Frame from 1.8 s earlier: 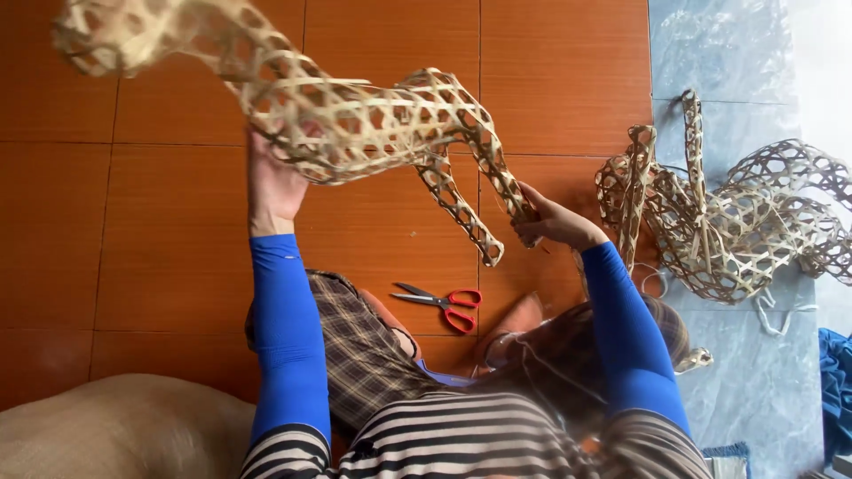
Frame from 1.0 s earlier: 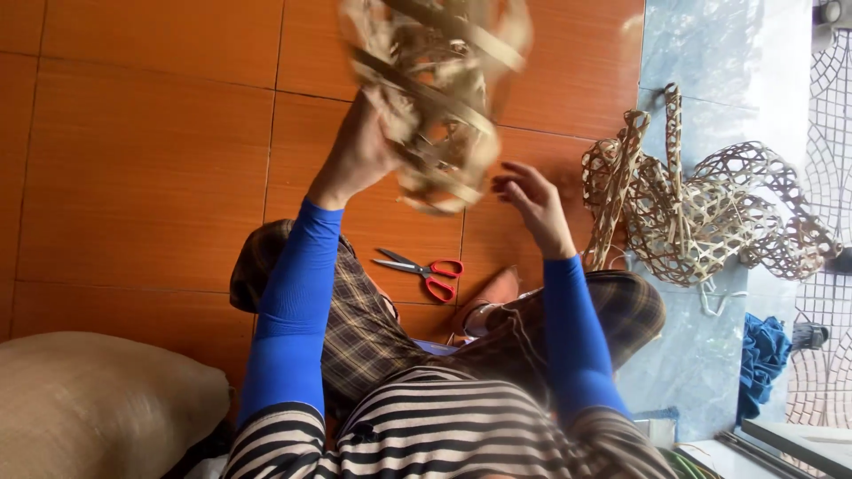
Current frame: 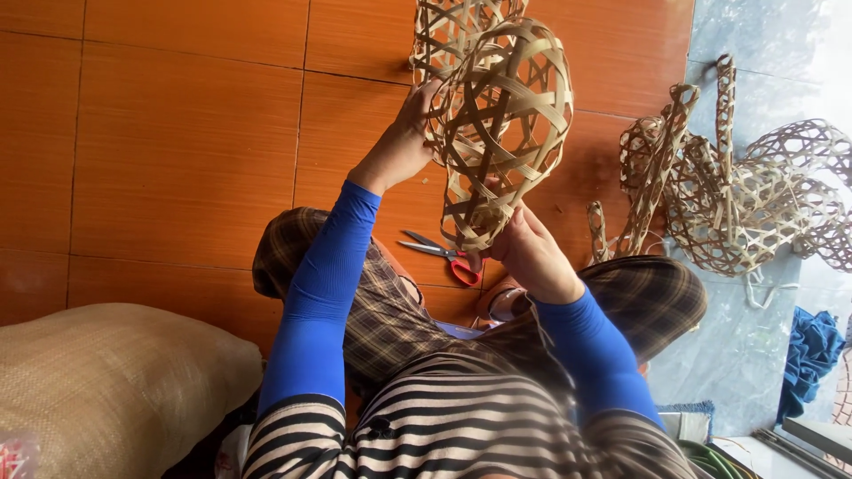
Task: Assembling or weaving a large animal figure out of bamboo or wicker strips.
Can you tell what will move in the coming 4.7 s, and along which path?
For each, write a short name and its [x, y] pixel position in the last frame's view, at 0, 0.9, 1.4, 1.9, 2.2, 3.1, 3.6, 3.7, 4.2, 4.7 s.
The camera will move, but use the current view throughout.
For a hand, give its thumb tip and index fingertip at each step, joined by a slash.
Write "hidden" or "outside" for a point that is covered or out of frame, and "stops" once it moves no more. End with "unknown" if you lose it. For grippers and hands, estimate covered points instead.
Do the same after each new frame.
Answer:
woven bamboo horse figure: [493, 113] [468, 96] [389, 69] [439, 51] [437, 55] [450, 23] [452, 40] [446, 40] [460, 74] [465, 82]
left hand: [442, 145]/[448, 84] [446, 145]/[442, 88] [429, 116]/[389, 74] [440, 104]/[381, 47] [414, 116]/[363, 60] [379, 107]/[385, 78] [358, 116]/[380, 83] [382, 112]/[390, 82] [447, 133]/[400, 79] [439, 141]/[428, 119]
right hand: [518, 206]/[480, 179] [504, 142]/[446, 87] unknown

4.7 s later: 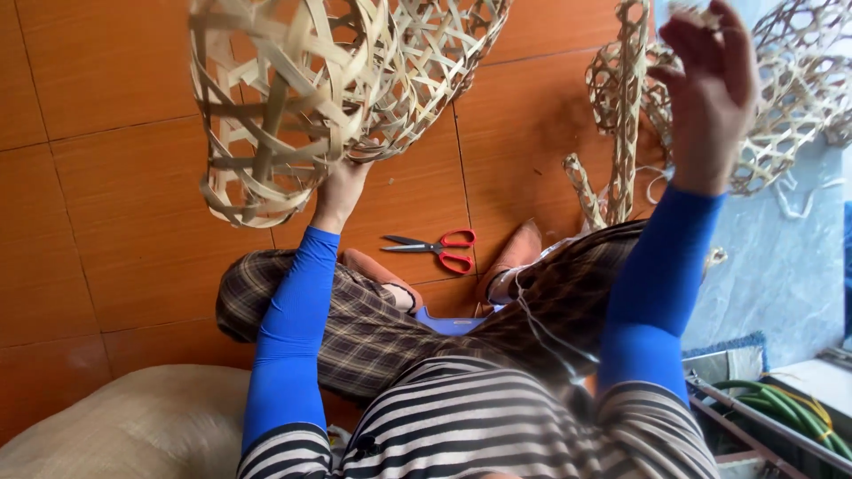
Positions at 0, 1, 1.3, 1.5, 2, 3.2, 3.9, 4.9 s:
woven bamboo horse figure: [386, 80] [303, 73] [320, 73] [321, 61] [325, 63] [321, 29] [316, 37] [292, 61]
woven bamboo leg tube: hidden [497, 221] [466, 199] [401, 184] [446, 176] [396, 202] [379, 143] [336, 131]
left hand: [378, 148]/[361, 128] [343, 136]/[282, 108] [346, 135]/[293, 109] [345, 134]/[282, 111] [341, 131]/[278, 111] [345, 124]/[284, 105] [352, 127]/[283, 104] [306, 127]/[250, 115]
right hand: [710, 50]/[715, 5] [406, 143]/[399, 126] [385, 132]/[388, 111] [389, 166]/[393, 150] [515, 259]/[513, 242] [417, 166]/[411, 134] [400, 137]/[392, 120] [360, 135]/[347, 95]

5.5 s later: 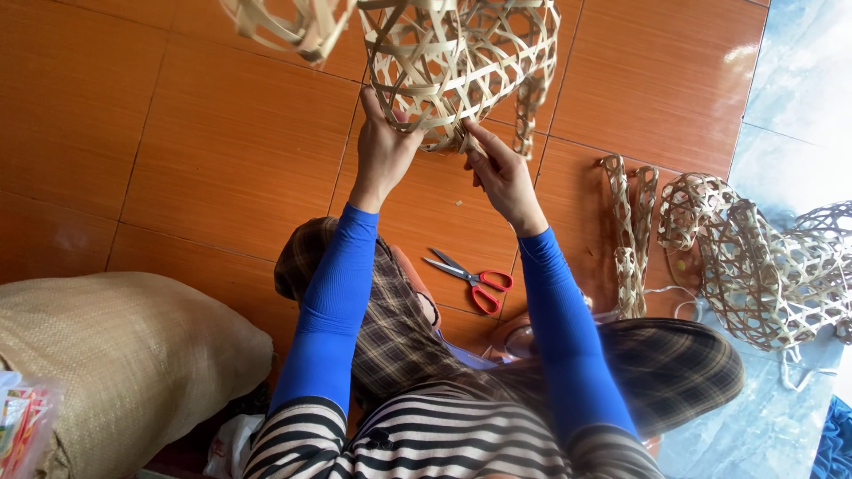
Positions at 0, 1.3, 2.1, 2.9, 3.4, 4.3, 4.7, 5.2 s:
woven bamboo horse figure: [453, 67] [484, 100] [501, 102] [508, 101] [508, 92] [425, 150] [438, 130] [484, 115]
woven bamboo leg tube: [475, 141] [497, 158] [500, 255] [510, 258] [515, 171] [503, 214] [517, 151] [521, 234]
left hand: [422, 125]/[389, 96] [444, 129]/[410, 109] [444, 142]/[426, 111] [458, 150]/[439, 116] [467, 150]/[447, 110] [468, 168]/[475, 147] [474, 141]/[443, 108] [465, 142]/[440, 96]
right hand: [470, 155]/[467, 120] [485, 157]/[494, 139] [493, 154]/[510, 149] [500, 163]/[502, 180] [506, 172]/[511, 180] [509, 155]/[504, 151] [509, 148]/[517, 138] [520, 158]/[492, 173]

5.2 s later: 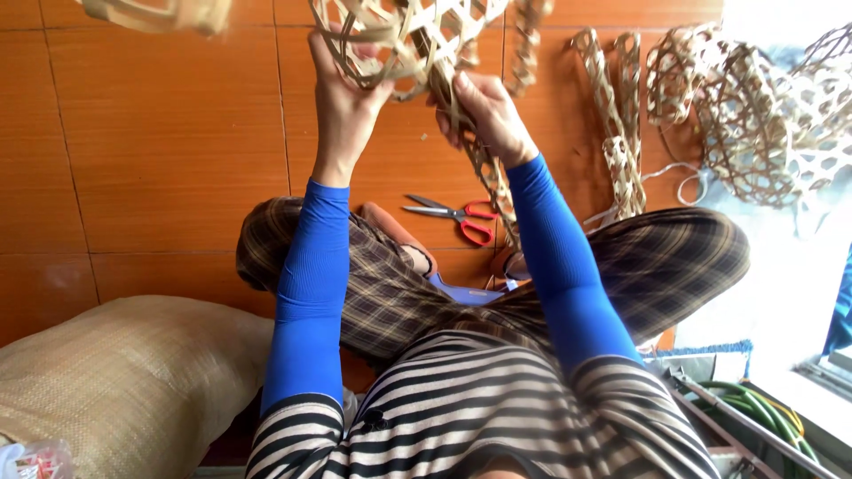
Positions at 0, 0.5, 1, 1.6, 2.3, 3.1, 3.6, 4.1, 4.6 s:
woven bamboo horse figure: [406, 33] [410, 5] [396, 39] outside outside [362, 66] [432, 73] [451, 82] [460, 67]
woven bamboo leg tube: [485, 162] [452, 89] [461, 139] [500, 74] [495, 84] [456, 128] [451, 216] [458, 221] [427, 138]
left hand: [395, 74]/[348, 26] [407, 70]/[347, 23] [424, 76]/[376, 43] [405, 78]/[355, 29] [402, 82]/[339, 39] [406, 79]/[327, 37] [372, 105]/[364, 102] [401, 130]/[405, 126] [399, 116]/[404, 117]
right hand: [459, 74]/[435, 101] [445, 99]/[458, 68] [451, 89]/[449, 60] [443, 83]/[441, 58] [457, 77]/[457, 46] [436, 94]/[441, 66] [410, 154]/[416, 130] [418, 158]/[426, 138] [419, 149]/[433, 132]

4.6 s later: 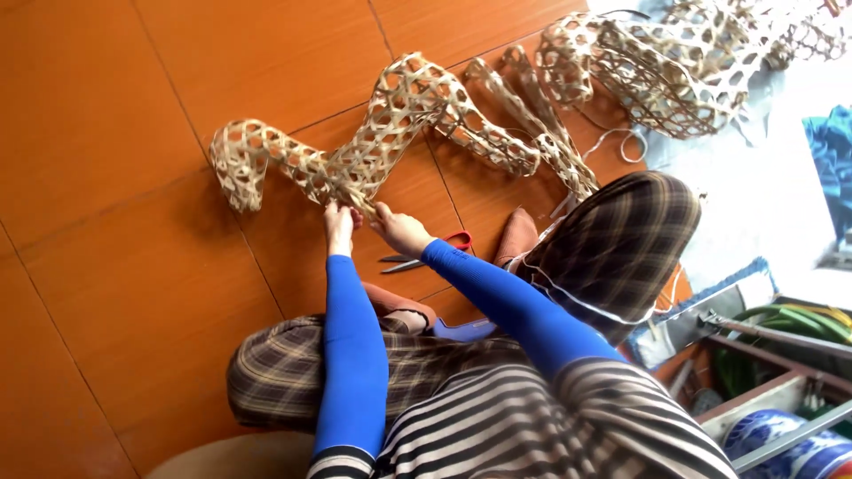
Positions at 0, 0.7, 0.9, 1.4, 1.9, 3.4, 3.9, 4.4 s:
woven bamboo horse figure: [379, 140] [377, 153] [382, 142] [397, 166] stops
woven bamboo leg tube: [370, 213] [413, 270] [422, 265] [436, 276] stops
white plastic string: [586, 305] [586, 305] [586, 305] [586, 305] [598, 365] hidden [504, 280] [381, 145]
left hand: [348, 200]/[352, 199] [346, 198]/[345, 218] [340, 193]/[342, 207] [325, 210]/[321, 213] [572, 364]/[580, 350] [219, 211]/[227, 206] [431, 220]/[424, 166] [255, 217]/[259, 203]
right hand: [372, 222]/[379, 203] [686, 167]/[693, 149] [699, 185]/[701, 190] [665, 227]/[663, 227] [632, 204]/[634, 192] unknown

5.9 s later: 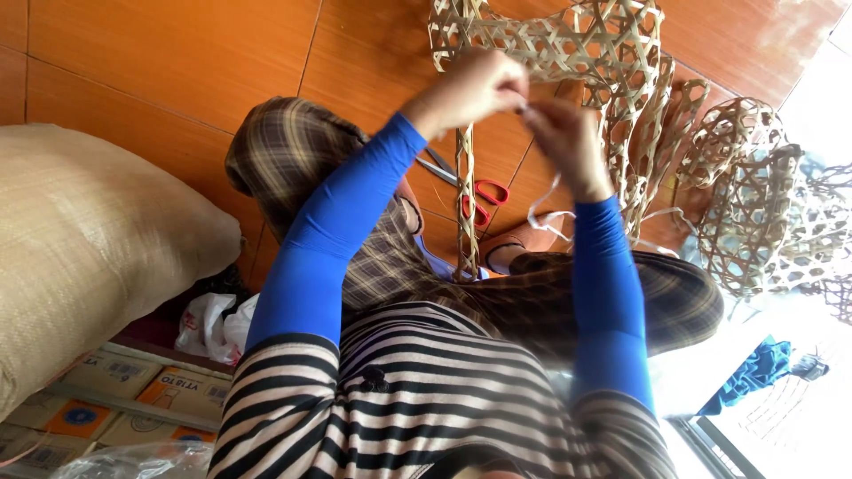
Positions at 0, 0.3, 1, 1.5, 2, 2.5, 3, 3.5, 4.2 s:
woven bamboo horse figure: [546, 47] [546, 47] [551, 74] [552, 80] [550, 87] [569, 79] [561, 75] [554, 75] [561, 80]
woven bamboo leg tube: [466, 186] [466, 186] [482, 187] [495, 201] [495, 205] [506, 209] [504, 210] [501, 207] [506, 216]
white plastic string: [539, 206] [528, 201] [573, 192] [578, 189] [590, 195] [599, 190] [519, 116] [519, 181] [496, 146]
left hand: [525, 104]/[520, 103] [491, 111]/[489, 116] [461, 127]/[469, 109] [485, 94]/[477, 79] [492, 78]/[498, 82] [516, 95]/[511, 88] [510, 90]/[505, 85] [490, 89]/[494, 90] [506, 86]/[495, 102]
right hand: [530, 117]/[527, 108] [492, 126]/[501, 95] [502, 109]/[503, 108] [496, 105]/[489, 100] [511, 138]/[497, 125] [511, 75]/[510, 82] [517, 96]/[518, 93] [512, 89]/[516, 89] [525, 93]/[521, 105]

